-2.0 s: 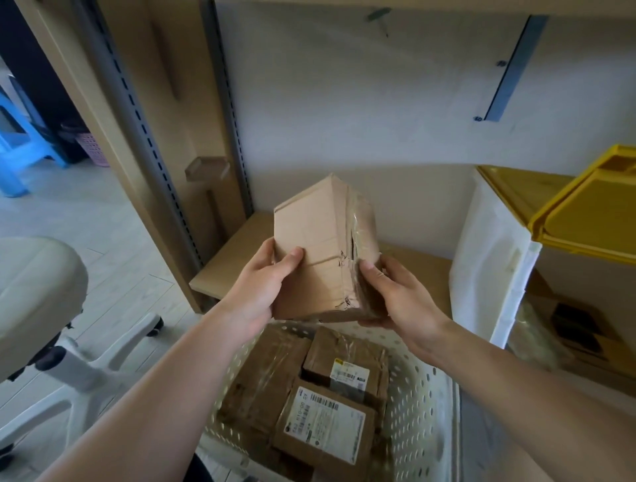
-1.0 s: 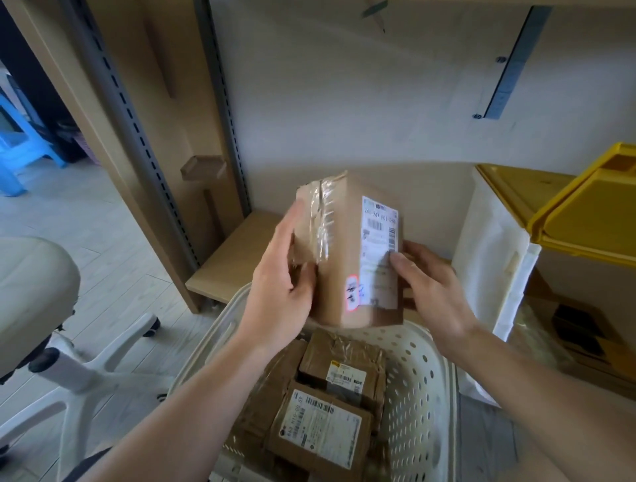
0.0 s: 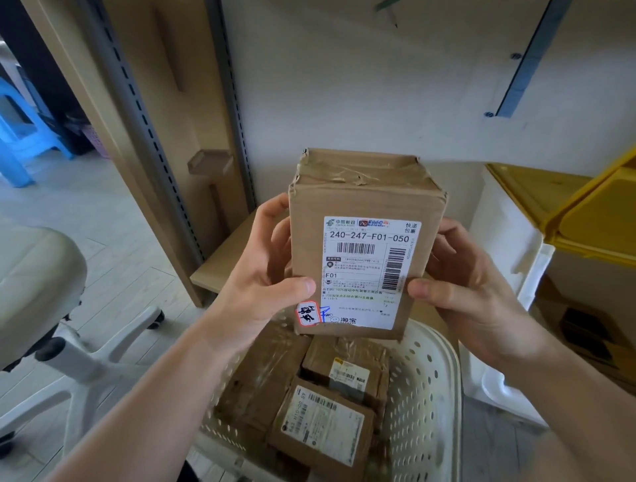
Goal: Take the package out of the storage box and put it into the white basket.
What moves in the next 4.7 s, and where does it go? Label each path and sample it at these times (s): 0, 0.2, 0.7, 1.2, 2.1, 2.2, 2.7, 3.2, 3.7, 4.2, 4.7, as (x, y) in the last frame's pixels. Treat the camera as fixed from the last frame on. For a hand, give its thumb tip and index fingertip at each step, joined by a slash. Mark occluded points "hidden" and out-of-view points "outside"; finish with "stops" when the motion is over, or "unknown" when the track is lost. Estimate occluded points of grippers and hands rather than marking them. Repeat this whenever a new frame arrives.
taped cardboard box with shipping label and red sticker: (363, 248) (362, 257) (350, 266) (329, 284) (355, 330) (349, 335) (285, 347) (288, 336) (286, 333) (283, 323) (283, 323)
left hand: (320, 285)/(307, 209) (308, 270)/(303, 221) (306, 265)/(294, 216) (308, 267)/(269, 222) (229, 325)/(225, 316) (230, 321)/(227, 316) (234, 314)/(231, 325) (235, 311)/(231, 324) (251, 299)/(237, 299) (458, 264)/(439, 243) (535, 258)/(535, 212)
right hand: (413, 293)/(405, 238) (410, 277)/(399, 243) (403, 270)/(389, 255) (369, 283)/(373, 240) (353, 360)/(377, 268) (344, 368)/(366, 275) (250, 353)/(297, 305) (286, 364)/(266, 304) (278, 346)/(285, 294) (512, 306)/(504, 307) (531, 302)/(525, 298)

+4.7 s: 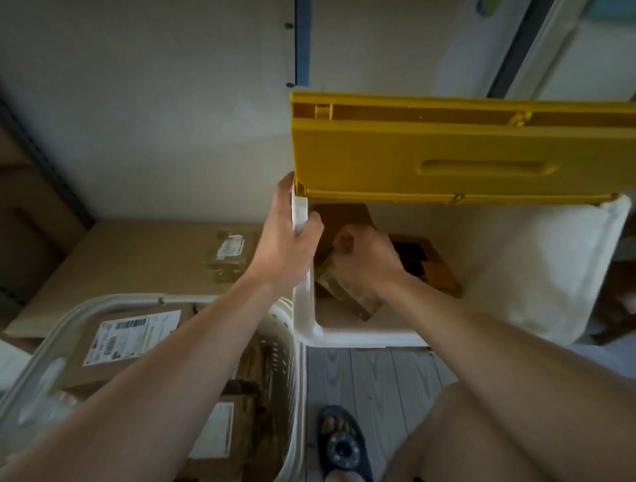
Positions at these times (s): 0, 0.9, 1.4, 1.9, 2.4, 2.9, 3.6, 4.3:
flat Wacom tablet box: (422, 266) (411, 266) (412, 261) (411, 262) (425, 248) (436, 234) (434, 287) (170, 245)
left hand: (310, 211)/(303, 170) (310, 215)/(308, 175) (310, 215)/(307, 177) (313, 210)/(301, 164) (313, 213)/(305, 168) (312, 214)/(298, 187) (314, 239)/(295, 218) (7, 197)/(64, 215)
right hand: (338, 249)/(334, 246) (418, 264)/(422, 264) (417, 250)/(433, 258) (426, 250)/(422, 259) (418, 246)/(414, 249) (446, 234)/(453, 243) (477, 349)/(478, 322) (219, 249)/(205, 214)

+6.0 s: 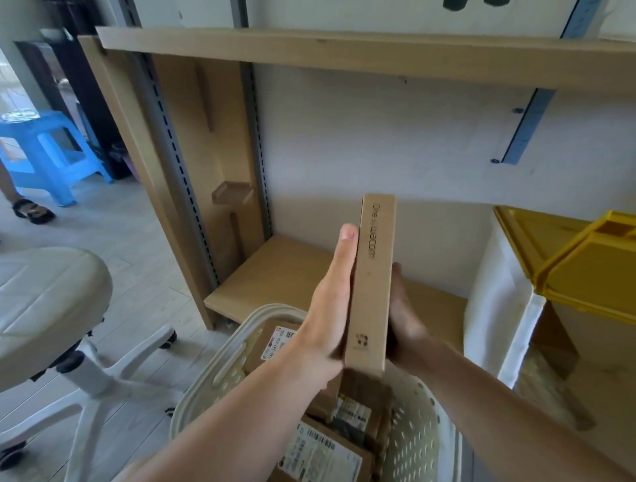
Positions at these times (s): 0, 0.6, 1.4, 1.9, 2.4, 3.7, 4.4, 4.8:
flat Wacom tablet box: (372, 283) (337, 278) (362, 276) (358, 251) (352, 250) (276, 385) (413, 415) (421, 471)
left hand: (356, 230)/(393, 258) (268, 241)/(277, 245) (312, 270)/(286, 286) (296, 274)/(294, 244) (283, 269)/(291, 241) (225, 385)/(237, 357) (381, 342)/(379, 298) (410, 382)/(424, 392)
right hand: (385, 262)/(345, 279) (406, 243)/(392, 249) (407, 267)/(417, 224) (406, 279)/(409, 233) (400, 269)/(401, 228) (270, 395)/(276, 363) (391, 368)/(385, 301) (401, 389)/(401, 379)

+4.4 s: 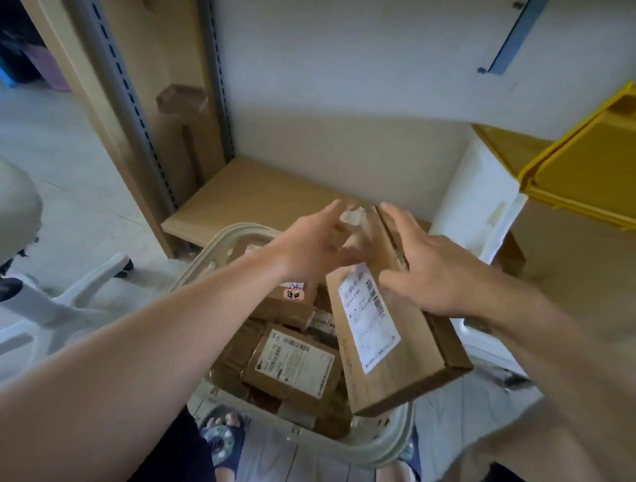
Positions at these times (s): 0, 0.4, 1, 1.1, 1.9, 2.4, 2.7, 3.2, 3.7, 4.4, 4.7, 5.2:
flat Wacom tablet box: (390, 313) (387, 358) (356, 358) (363, 357) (370, 349) (371, 348) (359, 352) (361, 347) stops
flat brown mailer box with label and handwriting: (511, 253) (511, 253) (511, 253) (511, 253) (511, 253) (511, 253) (511, 253) (511, 253) (511, 253) (554, 228) (621, 284) outside
left hand: (364, 249)/(362, 207) (386, 287)/(397, 296) (368, 283)/(386, 313) (366, 291)/(385, 317) (384, 307)/(395, 306) (386, 316)/(400, 302) (384, 283)/(392, 292) (443, 254)/(437, 240) (497, 245)/(506, 227) (499, 248)/(516, 226) (514, 268)/(518, 240) (484, 189)/(490, 215)
right hand: (375, 270)/(371, 208) (381, 291)/(379, 284) (360, 296)/(365, 275) (352, 312)/(363, 281) (368, 318)/(369, 301) (365, 328)/(369, 296) (393, 316)/(390, 288) (471, 279)/(469, 276) (533, 259)/(529, 253) (592, 225)/(583, 221) outside outside

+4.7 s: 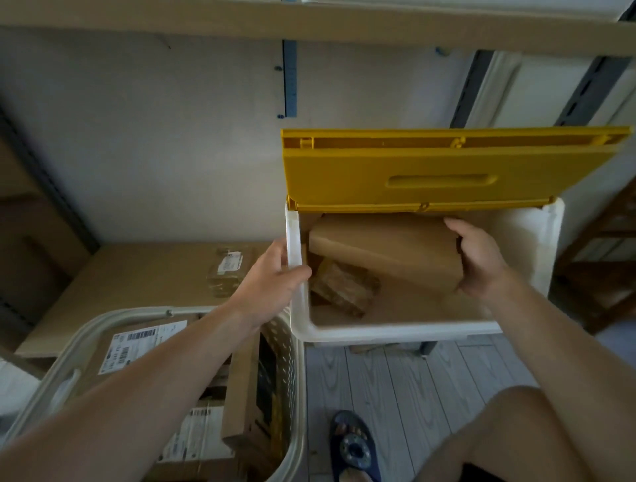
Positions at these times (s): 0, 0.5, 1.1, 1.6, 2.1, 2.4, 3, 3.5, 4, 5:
flat brown mailer box with label and handwriting: (388, 250) (317, 284) (91, 274) (105, 240) (138, 239) (102, 266) (93, 234) (127, 204) (109, 243) (97, 401)
left hand: (312, 268)/(314, 244) (221, 227)/(246, 242) outside/(1, 260) (76, 230)/(68, 220) (94, 247)/(135, 228) (78, 257)/(130, 234) (16, 223)/(20, 220) (65, 232)/(42, 258) (67, 237)/(72, 259) (103, 391)/(132, 360)
right hand: (442, 219)/(427, 223) (400, 217)/(383, 233) (177, 197)/(174, 210) (147, 211)/(105, 228) (166, 249)/(135, 262) (150, 228)/(160, 242) (156, 228)/(177, 185) (193, 200)/(220, 191) (168, 214)/(179, 199) (161, 350)/(160, 332)

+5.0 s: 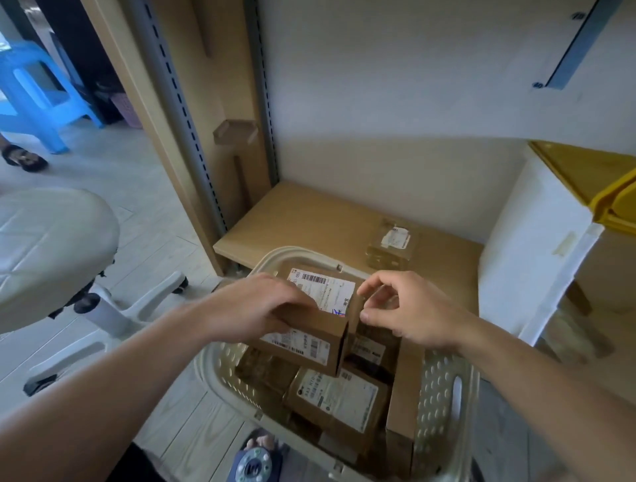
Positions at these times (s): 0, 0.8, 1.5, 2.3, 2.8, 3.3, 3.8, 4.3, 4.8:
flat Wacom tablet box: (405, 403) (405, 403) (357, 375) (275, 343) (276, 353) (271, 371) (272, 397) (272, 397) hidden
flat brown mailer box with label and handwriting: (296, 333) (295, 337) (272, 326) (247, 301) (262, 318) (264, 334) (275, 371) stops
left hand: (294, 323)/(321, 306) (308, 350)/(329, 297) (267, 317)/(288, 296) (252, 278)/(274, 271) (273, 252)/(289, 253) (304, 261)/(316, 257) (334, 244)/(346, 247) (497, 232)/(501, 246) (598, 274)/(580, 243)
right hand: (357, 312)/(356, 294) (376, 308)/(368, 297) (342, 378)/(346, 342) (270, 340)/(259, 290) (289, 369)/(284, 299) (302, 408)/(300, 349) (302, 400)/(312, 312) (522, 326)/(532, 304) (554, 289)/(571, 274)

